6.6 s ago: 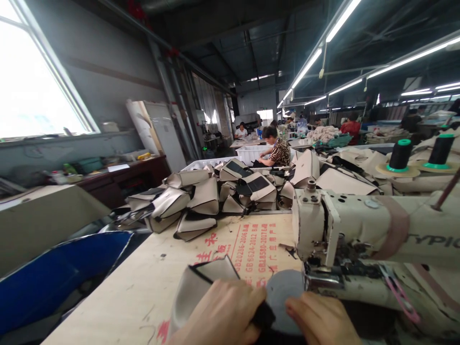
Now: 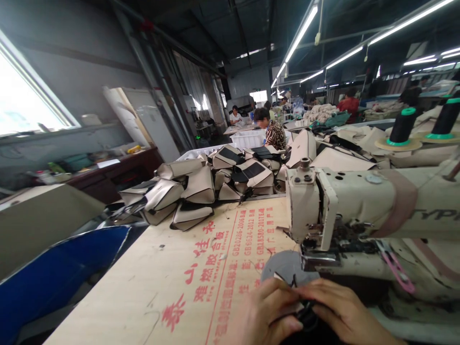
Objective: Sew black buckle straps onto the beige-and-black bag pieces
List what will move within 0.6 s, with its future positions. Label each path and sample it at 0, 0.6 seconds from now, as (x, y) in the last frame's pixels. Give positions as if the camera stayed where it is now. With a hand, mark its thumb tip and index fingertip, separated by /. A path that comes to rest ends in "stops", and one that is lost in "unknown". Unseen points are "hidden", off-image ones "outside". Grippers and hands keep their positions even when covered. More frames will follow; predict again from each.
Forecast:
left hand: (299, 322)/(303, 305) (283, 307)/(303, 286)
right hand: (314, 312)/(300, 301) (316, 305)/(312, 311)

